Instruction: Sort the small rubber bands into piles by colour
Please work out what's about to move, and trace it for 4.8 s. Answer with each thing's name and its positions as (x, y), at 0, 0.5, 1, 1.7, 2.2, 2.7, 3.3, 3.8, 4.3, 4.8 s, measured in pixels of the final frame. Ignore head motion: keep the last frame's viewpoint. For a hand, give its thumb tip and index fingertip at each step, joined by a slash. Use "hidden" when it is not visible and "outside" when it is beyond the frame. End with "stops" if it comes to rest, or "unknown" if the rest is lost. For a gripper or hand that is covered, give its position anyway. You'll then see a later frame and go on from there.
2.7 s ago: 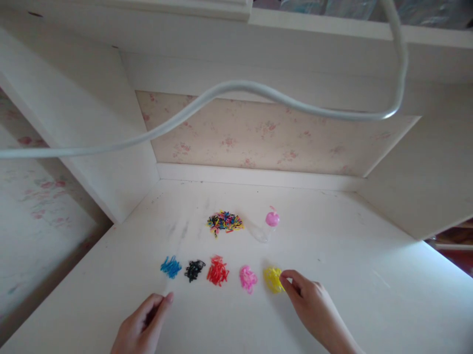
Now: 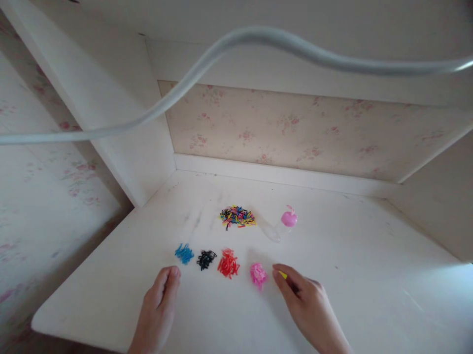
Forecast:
yellow rubber band: hidden (223, 228) (226, 223) (264, 249) hidden hidden hidden hidden hidden hidden
yellow rubber band: hidden hidden hidden hidden hidden (221, 216) (215, 217) (245, 239) (288, 270) hidden
left hand: (180, 274)/(182, 280) (182, 276)/(187, 272) (183, 276)/(189, 273) (185, 278)/(189, 274) (204, 249)/(206, 251) (221, 218)/(219, 220) (213, 217)/(212, 220) (242, 249)/(238, 255) (286, 284)/(287, 288) (261, 275)/(262, 277)
right hand: (276, 273)/(271, 272) (222, 227)/(228, 228) (229, 223)/(230, 228) (270, 254)/(266, 251) (304, 288)/(300, 282) (293, 318)/(286, 318) (292, 307)/(282, 297) (286, 300)/(276, 283) (316, 299)/(307, 292) (312, 301)/(304, 295)

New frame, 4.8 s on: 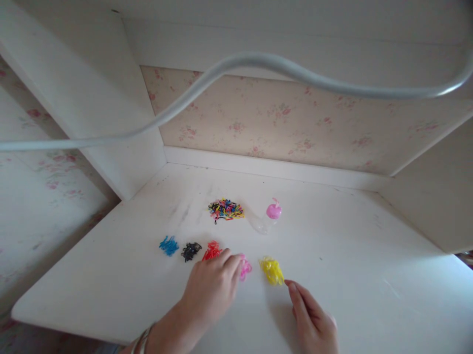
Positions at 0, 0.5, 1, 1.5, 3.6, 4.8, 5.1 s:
left hand: (240, 265)/(242, 267) (167, 271)/(164, 289) (174, 281)/(179, 284) (176, 284)/(181, 288) stops
right hand: (290, 290)/(285, 283) (247, 252)/(245, 245) (241, 222)/(238, 210) (240, 219)/(239, 214) unknown

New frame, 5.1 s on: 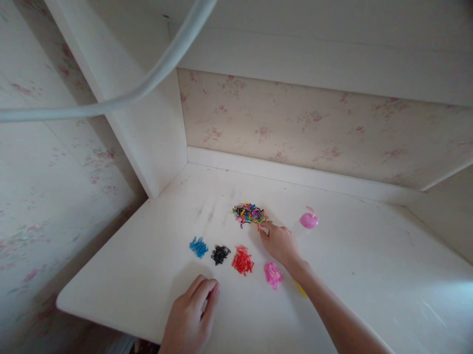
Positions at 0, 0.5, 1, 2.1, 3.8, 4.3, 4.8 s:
yellow rubber band: (259, 226) (259, 225) (259, 228) (268, 231) hidden hidden hidden
left hand: (217, 291)/(219, 295) (217, 291)/(218, 296) (217, 291)/(220, 294) (218, 291)/(220, 295) (251, 215)/(252, 211) (252, 213)/(250, 215) (273, 233)/(269, 234)
right hand: (264, 230)/(260, 227) (263, 229)/(261, 231) (260, 233)/(262, 231) (272, 234)/(268, 233) unknown

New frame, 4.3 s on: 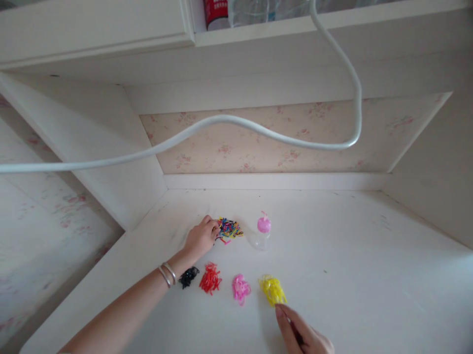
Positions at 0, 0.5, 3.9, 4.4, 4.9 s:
left hand: (218, 229)/(218, 231) (226, 245)/(228, 247) unknown

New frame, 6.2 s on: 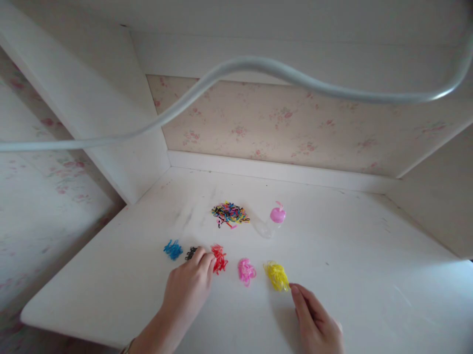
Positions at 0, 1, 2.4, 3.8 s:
left hand: (211, 261)/(211, 263) (181, 284)/(177, 309) (182, 286)/(178, 310) (231, 243)/(231, 247)
right hand: (293, 292)/(290, 288) (247, 247)/(246, 248) (241, 233)/(239, 235) (298, 287)/(291, 284)

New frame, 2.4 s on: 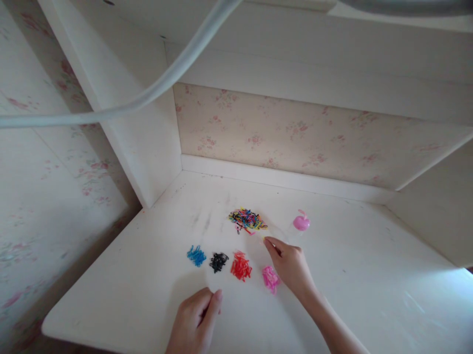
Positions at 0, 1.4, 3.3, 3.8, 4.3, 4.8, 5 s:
red rubber band: (248, 231) (248, 231) (248, 231) (248, 232) (244, 246) hidden hidden
left hand: (219, 293)/(215, 318) (257, 249)/(256, 253) (210, 286)/(213, 284) (206, 283)/(209, 283) (208, 284)/(211, 285) (213, 285)/(214, 285) (220, 281)/(222, 281)
right hand: (268, 240)/(263, 242) (327, 293)/(316, 290) (292, 281)/(282, 272) (249, 231)/(250, 233) (251, 247)/(246, 251) (269, 258)/(261, 266) (304, 276)/(296, 275)

